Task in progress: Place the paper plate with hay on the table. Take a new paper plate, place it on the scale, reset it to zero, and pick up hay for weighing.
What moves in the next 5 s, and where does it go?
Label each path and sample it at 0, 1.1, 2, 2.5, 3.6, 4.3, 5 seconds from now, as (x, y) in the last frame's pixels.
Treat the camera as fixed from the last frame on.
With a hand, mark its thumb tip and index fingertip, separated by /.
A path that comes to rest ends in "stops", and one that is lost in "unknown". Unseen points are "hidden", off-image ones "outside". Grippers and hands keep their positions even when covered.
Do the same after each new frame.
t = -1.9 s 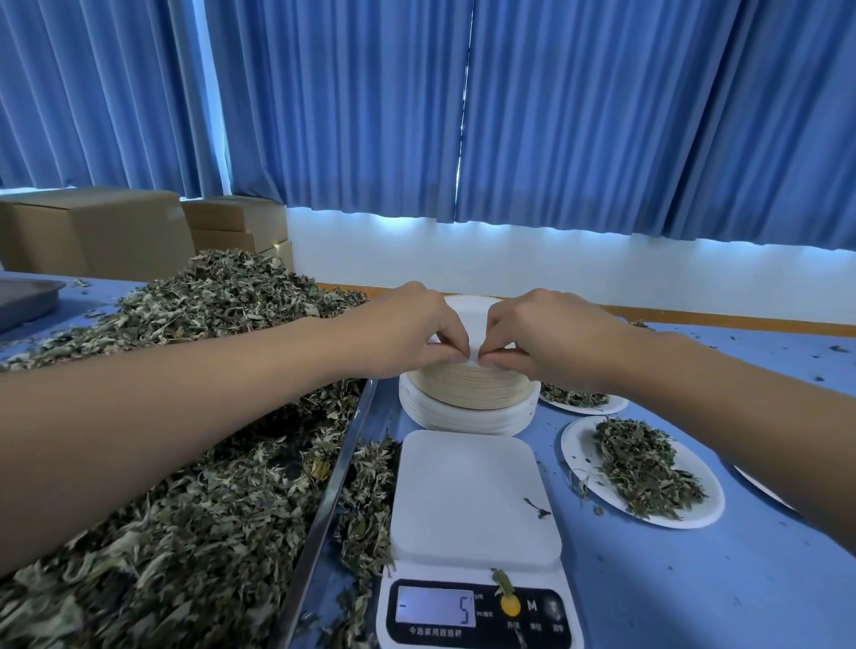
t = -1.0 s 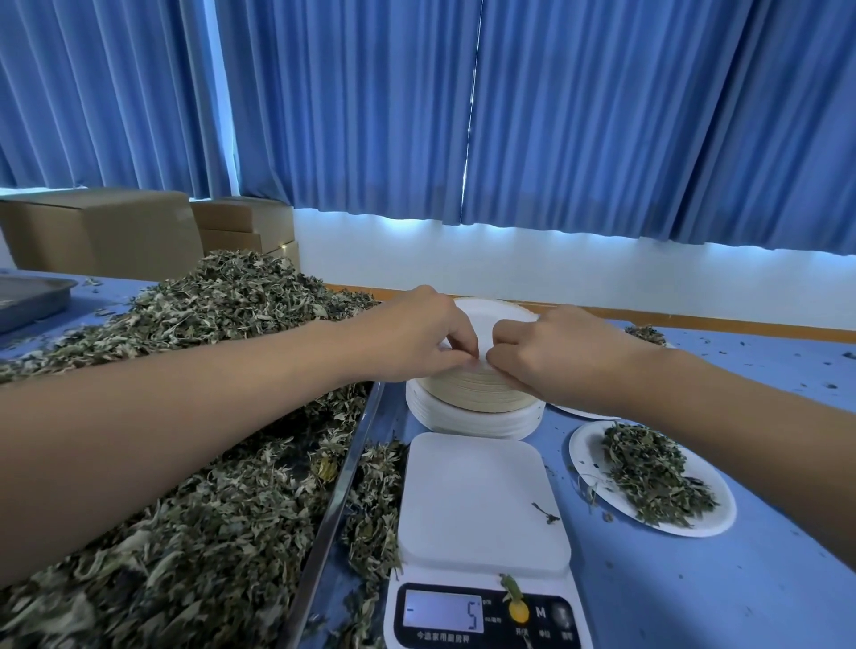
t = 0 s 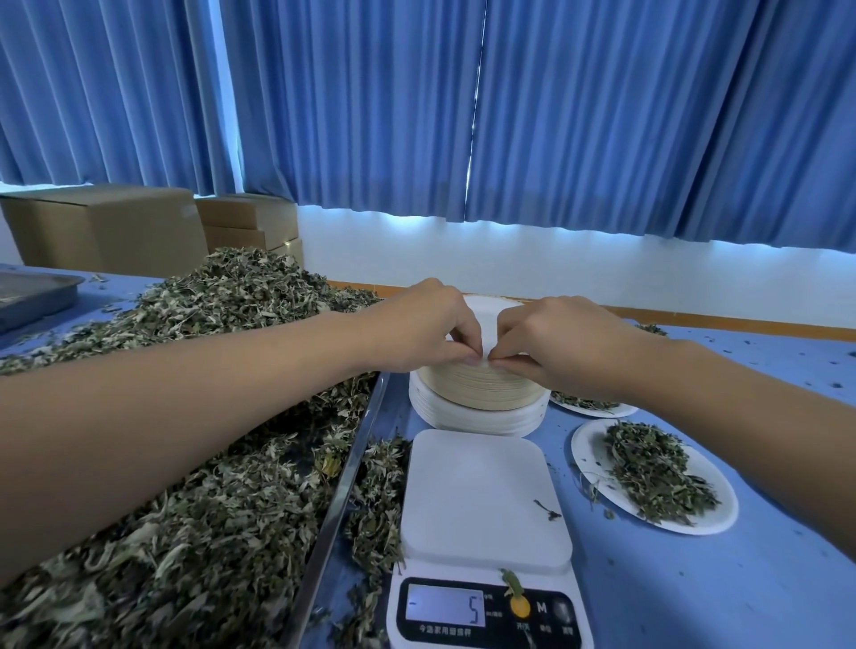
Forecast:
white paper plate: hidden hidden (504, 388) (500, 529) (477, 514) stops
white paper plate: (487, 322) (489, 311) (501, 366) (484, 440) (478, 492) (477, 478) (488, 341)
left hand: (476, 355)/(481, 361) (478, 322)/(487, 332) (463, 398)/(452, 382) (355, 364)/(358, 361) (434, 431)/(400, 443) (430, 401)/(389, 420) (420, 294)/(427, 306)
right hand: (484, 353)/(482, 361) (492, 324)/(496, 326) (569, 376)/(583, 403) (567, 465)/(592, 537) (512, 582)/(495, 546) (503, 571)/(486, 525) (557, 355)/(553, 359)

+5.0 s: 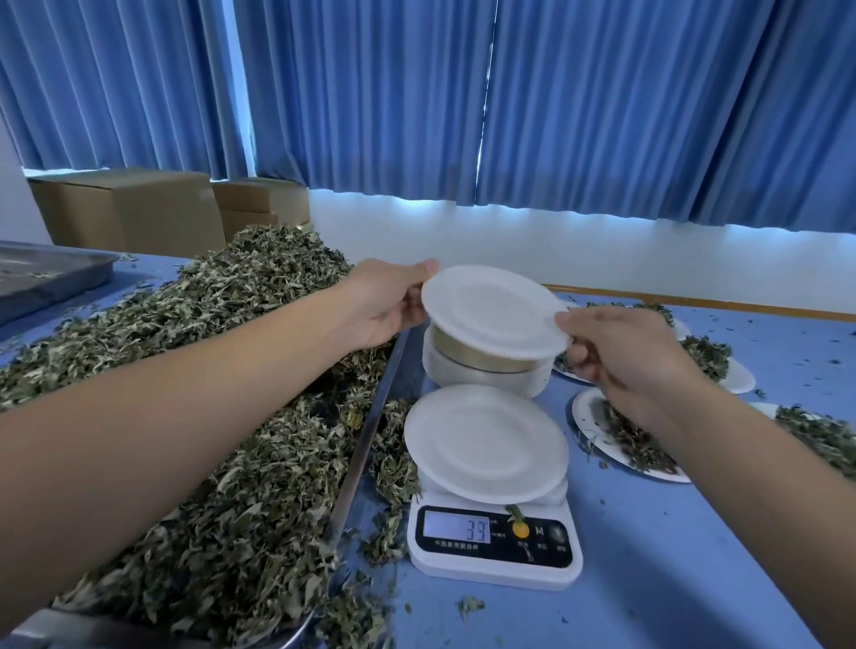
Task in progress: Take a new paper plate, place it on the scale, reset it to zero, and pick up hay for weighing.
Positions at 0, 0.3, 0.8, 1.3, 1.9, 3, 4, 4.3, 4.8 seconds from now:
handful of hay: hidden hidden hidden hidden (357, 326) (490, 413) stops
handful of hay: hidden hidden hidden hidden hidden hidden hidden (348, 328) (446, 393)
left hand: (434, 267)/(441, 279) (385, 276)/(395, 285) (359, 388)/(364, 382) (360, 384)/(380, 358) (352, 329)/(372, 304) (360, 374)/(367, 343) (338, 353)/(368, 339) (322, 331)/(343, 325) (437, 404)/(467, 377)
right hand: (560, 322)/(556, 327) (584, 323)/(582, 335) (592, 445)/(612, 485) (586, 451)/(616, 493) (579, 457)/(602, 489) stops

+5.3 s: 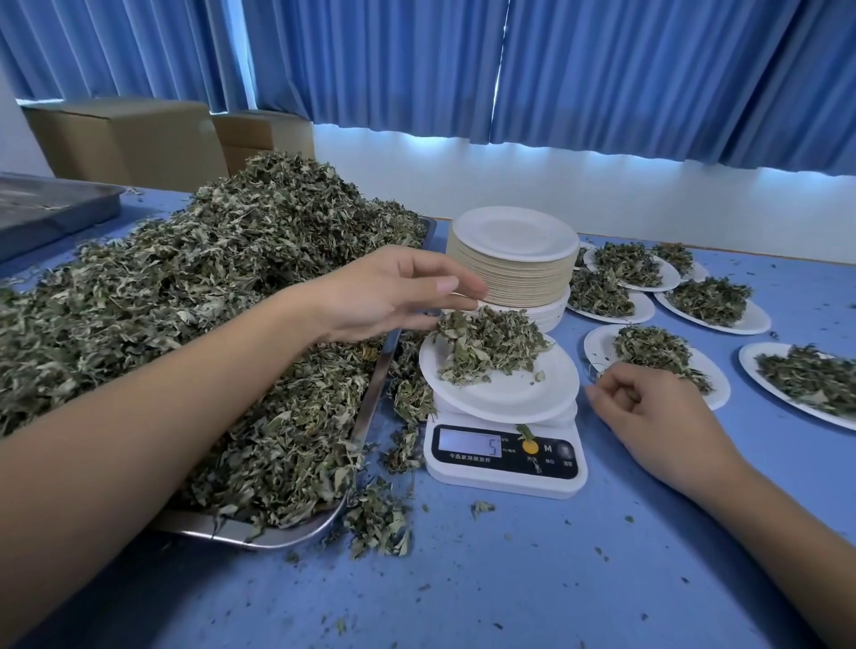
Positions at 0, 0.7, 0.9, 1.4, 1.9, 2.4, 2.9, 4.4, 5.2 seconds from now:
pinch of hay: hidden hidden hidden (372, 267) (396, 250) (501, 283) (519, 381) hidden hidden
left hand: (454, 295)/(477, 291) (380, 334)/(380, 299) (380, 332)/(377, 312) (378, 276)/(378, 265) (420, 264)/(417, 256) (516, 300)/(519, 287) (452, 274)/(457, 276) (427, 252)/(423, 249) (418, 268)/(438, 267)

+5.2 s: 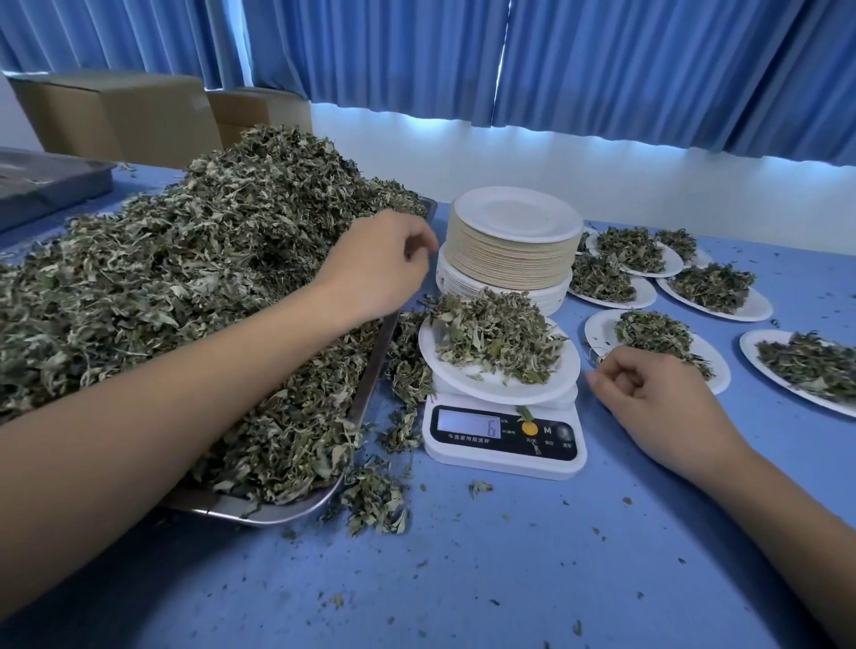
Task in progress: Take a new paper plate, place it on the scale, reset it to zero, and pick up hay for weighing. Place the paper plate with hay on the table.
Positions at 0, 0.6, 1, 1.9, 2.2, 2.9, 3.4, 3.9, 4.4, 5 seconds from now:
white paper plate: (499, 355) (499, 355) (499, 358) (689, 303) (681, 314) (689, 307) (691, 310) (691, 310) (677, 320) (677, 320)
paper plate with hay: (809, 371) (809, 371) (809, 371) (809, 371) (809, 371) (809, 371) (820, 387) (811, 396) (772, 388) (772, 388)
left hand: (418, 247)/(438, 246) (421, 248)/(417, 271) (425, 307)/(431, 323) (633, 273)/(609, 269) (640, 280)/(617, 270) (622, 292)/(619, 287) (627, 298)/(624, 290) (635, 299)/(626, 301) (658, 256)/(660, 262) (510, 237)/(512, 225)
right hand: (590, 374)/(603, 398) (600, 344)/(602, 387) (574, 356)/(595, 398) (745, 295)/(803, 304) (740, 302)/(794, 298) (824, 281)/(853, 295) outside outside outside (529, 230)/(519, 235)

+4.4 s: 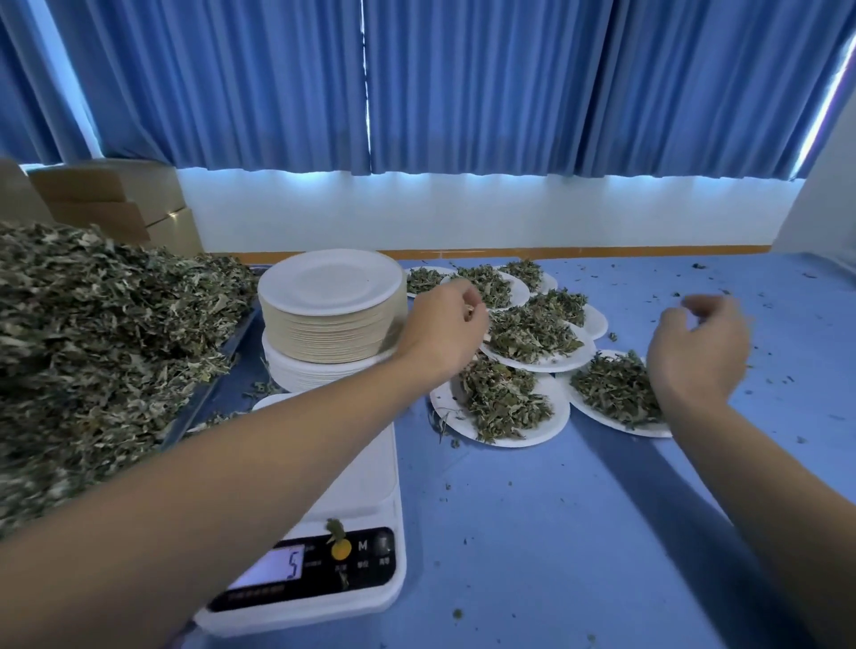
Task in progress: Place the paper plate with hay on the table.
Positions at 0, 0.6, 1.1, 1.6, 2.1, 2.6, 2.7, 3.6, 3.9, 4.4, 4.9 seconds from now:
white paper plate: (330, 281) (325, 277) (326, 278) (327, 277) (327, 275) (322, 269) (321, 267) (316, 279) (315, 279) (316, 267) (307, 251)
left hand: (479, 302)/(483, 308) (309, 315)/(316, 298) (301, 309)/(314, 304) (302, 311)/(311, 309) (302, 308)/(311, 308) (295, 289)/(305, 290) (293, 289)/(305, 290) (289, 300)/(298, 301) (289, 302)/(296, 306) (286, 288)/(297, 285) (244, 269)/(249, 270)
right hand: (683, 308)/(680, 305) (325, 305)/(325, 308) (328, 308)/(330, 314) (332, 305)/(336, 315) (329, 301)/(335, 311) (310, 281)/(326, 288) (307, 283)/(325, 288) (301, 303)/(317, 310) (297, 304)/(314, 312) (310, 280)/(339, 289) (320, 218)/(334, 218)

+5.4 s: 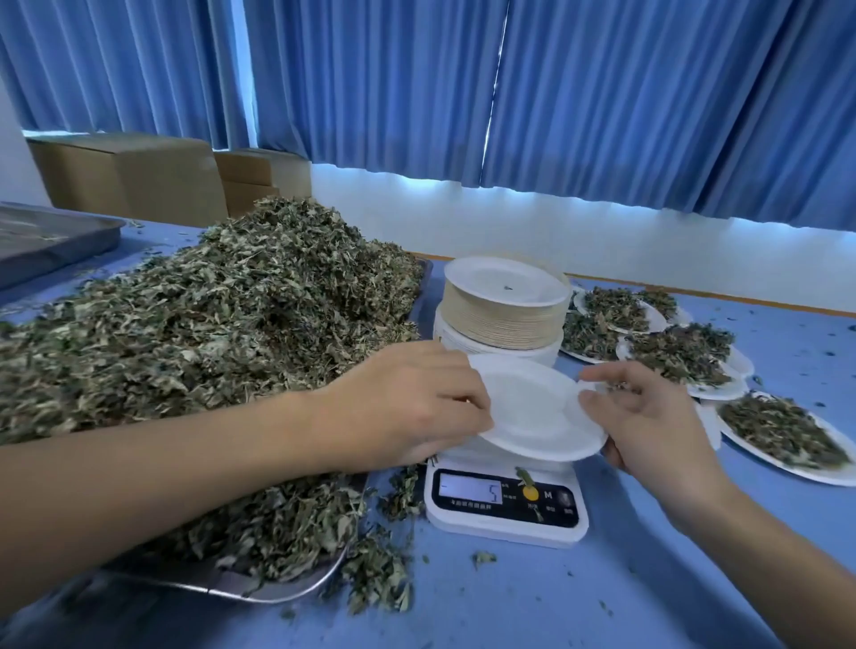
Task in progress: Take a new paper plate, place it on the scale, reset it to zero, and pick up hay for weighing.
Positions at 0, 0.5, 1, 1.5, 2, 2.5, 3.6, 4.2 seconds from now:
white paper plate: (528, 407) (499, 413) (499, 413) (499, 413) (499, 413) (499, 413) (499, 416) (519, 409)
handful of hay: hidden hidden hidden (360, 316) (442, 310) (506, 394) (492, 388) (516, 382)
left hand: (479, 419)/(481, 419) (404, 330)/(390, 342) (368, 375)/(377, 335) (365, 323)/(356, 284) (456, 314)/(450, 289) (509, 399)/(513, 372) (442, 361)/(412, 378) (468, 371)/(431, 382)
right hand: (587, 388)/(584, 376) (603, 394)/(594, 411) (596, 415)/(588, 405) (597, 416)/(589, 407) (596, 417)/(587, 411) (596, 415)/(586, 414) (588, 402)/(592, 447) (596, 408)/(609, 445)

